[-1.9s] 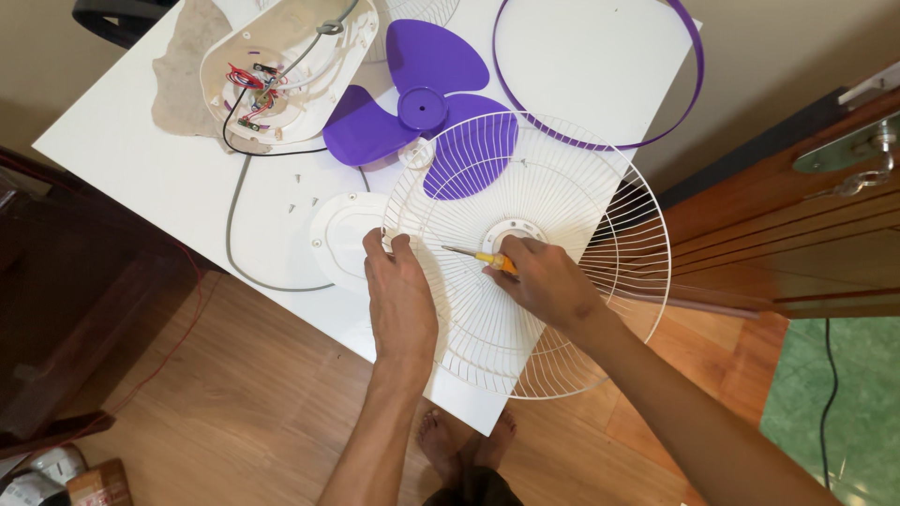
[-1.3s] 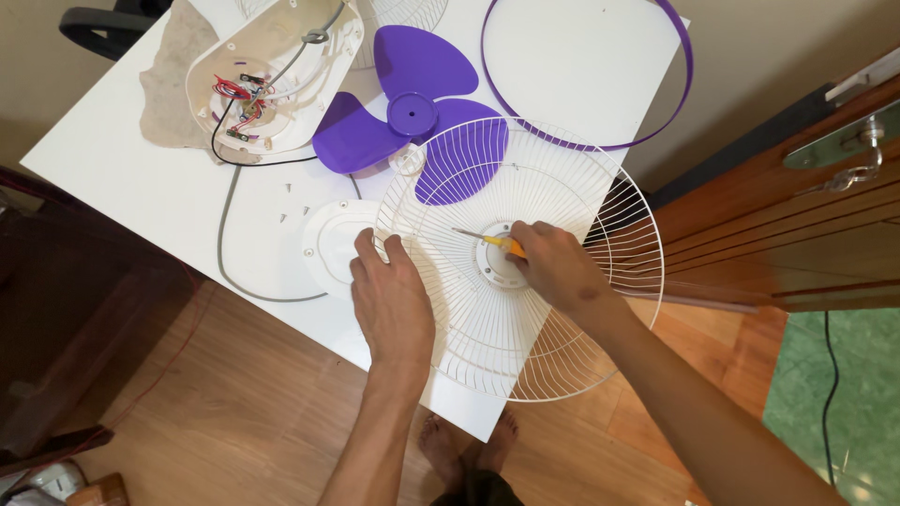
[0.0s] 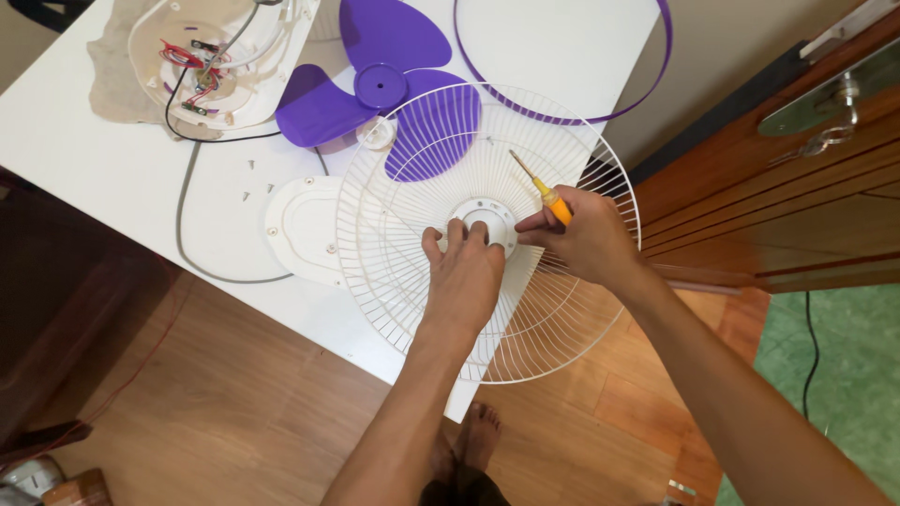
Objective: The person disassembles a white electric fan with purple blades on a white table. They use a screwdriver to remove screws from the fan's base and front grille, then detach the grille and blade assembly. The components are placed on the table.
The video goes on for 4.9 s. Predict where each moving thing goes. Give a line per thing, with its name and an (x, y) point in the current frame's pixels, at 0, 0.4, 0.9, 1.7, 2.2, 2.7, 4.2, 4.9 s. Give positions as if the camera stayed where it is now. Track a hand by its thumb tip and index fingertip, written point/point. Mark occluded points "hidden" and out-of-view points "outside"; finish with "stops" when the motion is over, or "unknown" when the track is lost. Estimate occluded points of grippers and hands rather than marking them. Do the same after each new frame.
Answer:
yellow-handled screwdriver: (546, 194) (537, 197) (527, 213) (516, 229) (521, 228) (531, 218) (557, 201) (519, 211)
right hand: (521, 238)/(539, 227) (516, 245)/(530, 228) (517, 241)/(534, 237) (517, 247)/(520, 235) (517, 249)/(520, 239) (527, 238)/(540, 238) (524, 237)/(544, 235) (515, 240)/(525, 232)

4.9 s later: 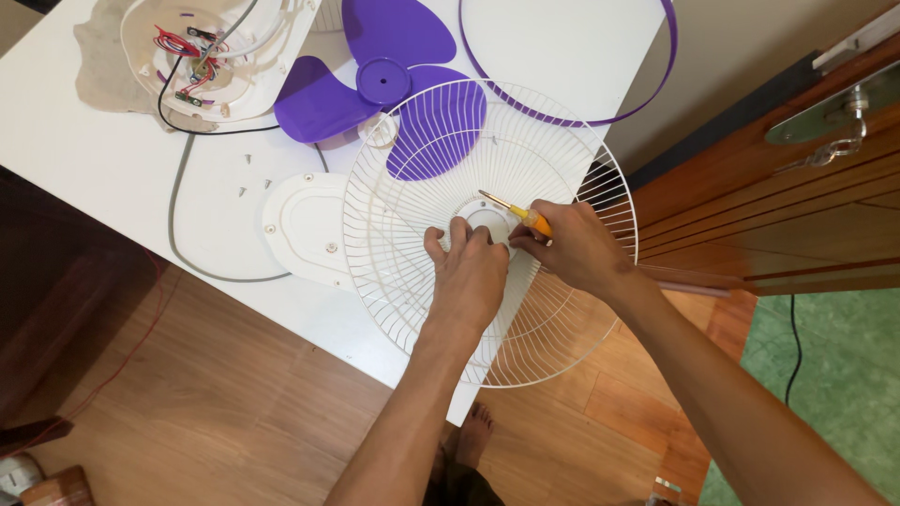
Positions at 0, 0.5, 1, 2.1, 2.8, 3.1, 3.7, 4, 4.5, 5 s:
yellow-handled screwdriver: (520, 214) (518, 236) (522, 228) (532, 236) (523, 230) (523, 225) (525, 190) (513, 197) (507, 191) (503, 193)
left hand: (490, 268)/(494, 276) (491, 268)/(495, 278) (490, 271)/(494, 281) (489, 267)/(494, 274) (488, 270)/(495, 267) (496, 272)/(496, 271) (492, 254)/(466, 212) stops
right hand: (515, 243)/(526, 235) (516, 251)/(537, 242) (515, 251)/(538, 245) (518, 250)/(527, 239) (512, 250)/(535, 241) (509, 248)/(537, 241) (534, 202)/(532, 187) (531, 207)/(523, 189) (524, 200)/(517, 185) (519, 200)/(510, 187)

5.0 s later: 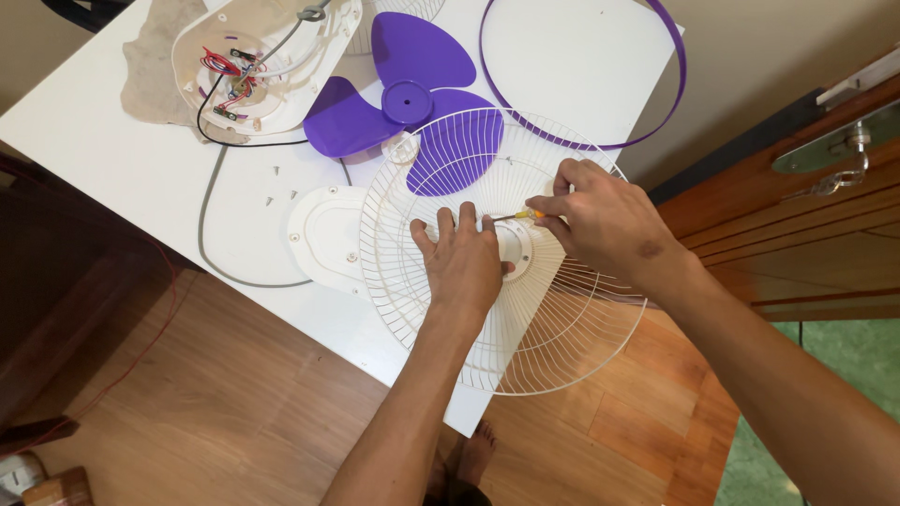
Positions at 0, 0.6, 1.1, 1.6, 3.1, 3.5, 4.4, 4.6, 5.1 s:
yellow-handled screwdriver: (526, 214) (498, 216) (503, 212) (512, 203) (511, 200) (508, 201) (506, 206) (504, 209) (534, 197)
right hand: (541, 221)/(532, 208) (490, 205)/(497, 184) (487, 203)/(495, 172) (494, 206)/(492, 171) (489, 205)/(497, 176) (479, 207)/(491, 173) (483, 214)/(492, 184) (494, 195)/(519, 186) (523, 191)/(528, 176)

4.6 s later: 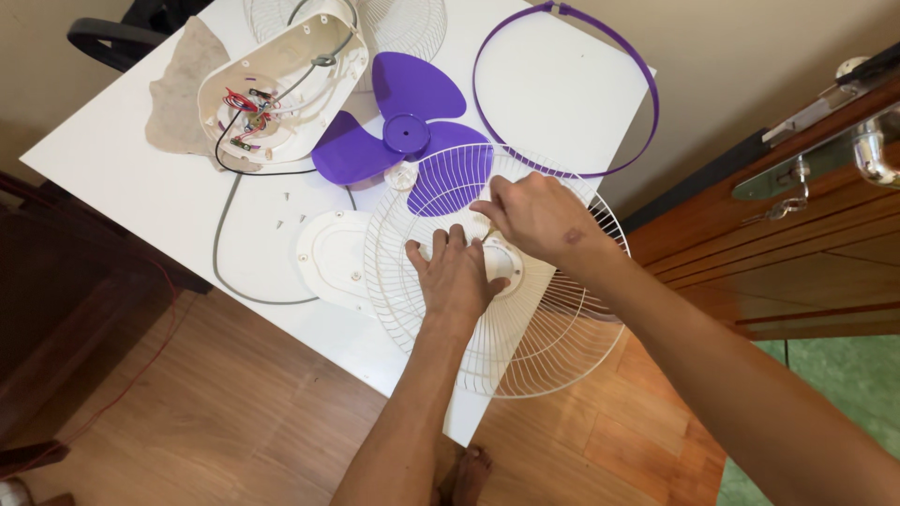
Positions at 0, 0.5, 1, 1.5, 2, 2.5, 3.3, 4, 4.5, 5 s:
yellow-handled screwdriver: (492, 229) (518, 217) (564, 262) (559, 268) (556, 266) (554, 266) (536, 259) (532, 258) stops
white wire fan grille with center cap: (496, 268) (495, 270) (492, 269) (491, 274) (491, 274) (492, 274) (495, 278) (494, 285) (503, 291) (502, 286)
left hand: (504, 290)/(477, 257) (504, 291)/(475, 262) (516, 305)/(519, 267) (520, 309)/(516, 272) (521, 310)/(516, 273) (521, 309)/(517, 272) (526, 304)/(517, 267) (529, 311)/(513, 271) (513, 337)/(517, 269) (521, 333)/(511, 263)
right hand: (483, 217)/(505, 208) (507, 212)/(512, 199) (561, 265)/(561, 256) (554, 273)/(556, 264) (549, 272)/(551, 262) (553, 273)/(549, 263) (528, 256)/(536, 234) (527, 258)/(528, 239) (529, 256)/(527, 245) (541, 253)/(537, 244)

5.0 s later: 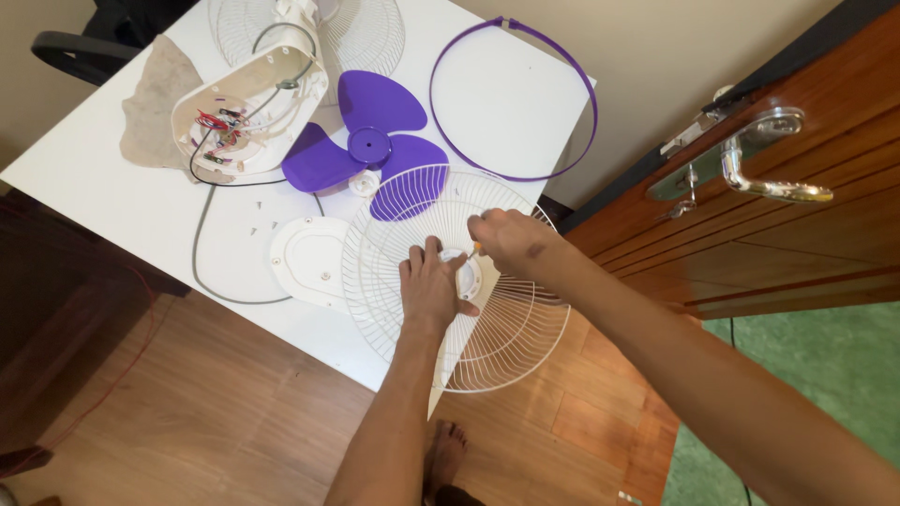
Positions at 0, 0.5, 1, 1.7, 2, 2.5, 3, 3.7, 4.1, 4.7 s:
yellow-handled screwdriver: (475, 249) (476, 253) (475, 253) (478, 254) (501, 263) (507, 294) stops
left hand: (473, 318)/(464, 256) (475, 319)/(460, 257) (480, 321)/(460, 260) (487, 318)/(457, 261) (491, 317)/(453, 260) (487, 302)/(480, 283) stops
right hand: (487, 247)/(485, 239) (478, 257)/(484, 238) (474, 254)/(492, 236) (499, 250)/(505, 249) (511, 250)/(522, 261) (519, 298)/(518, 294) (518, 294)/(515, 286) stops

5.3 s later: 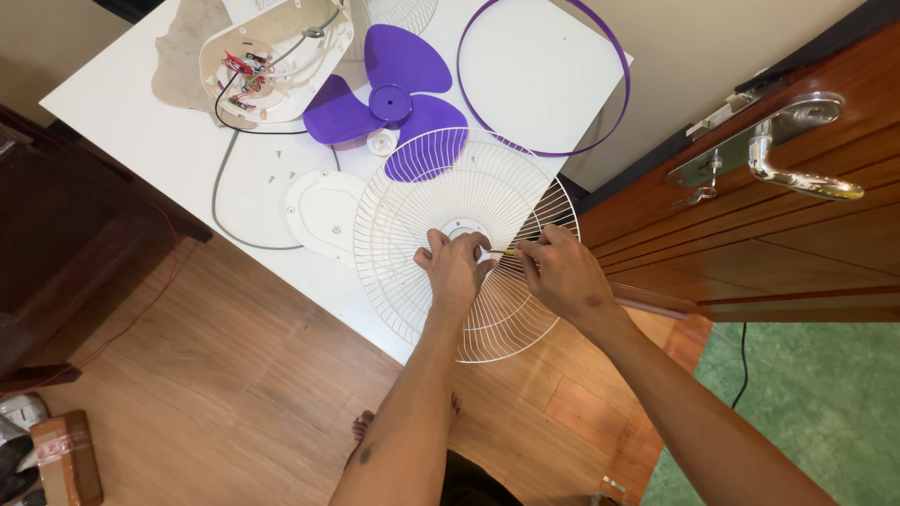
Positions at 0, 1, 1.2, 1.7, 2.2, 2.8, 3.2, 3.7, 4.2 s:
yellow-handled screwdriver: (510, 252) (500, 248) (500, 245) (501, 245) (503, 239) (503, 239) (502, 236) (497, 240) (496, 244)
right hand: (522, 255)/(521, 247) (504, 238)/(514, 235) (504, 247)/(505, 232) (501, 235)/(513, 226) (497, 238)/(498, 214) (494, 238)/(500, 215) (492, 230)/(501, 219) (502, 243)/(510, 234) (501, 245)/(511, 235)

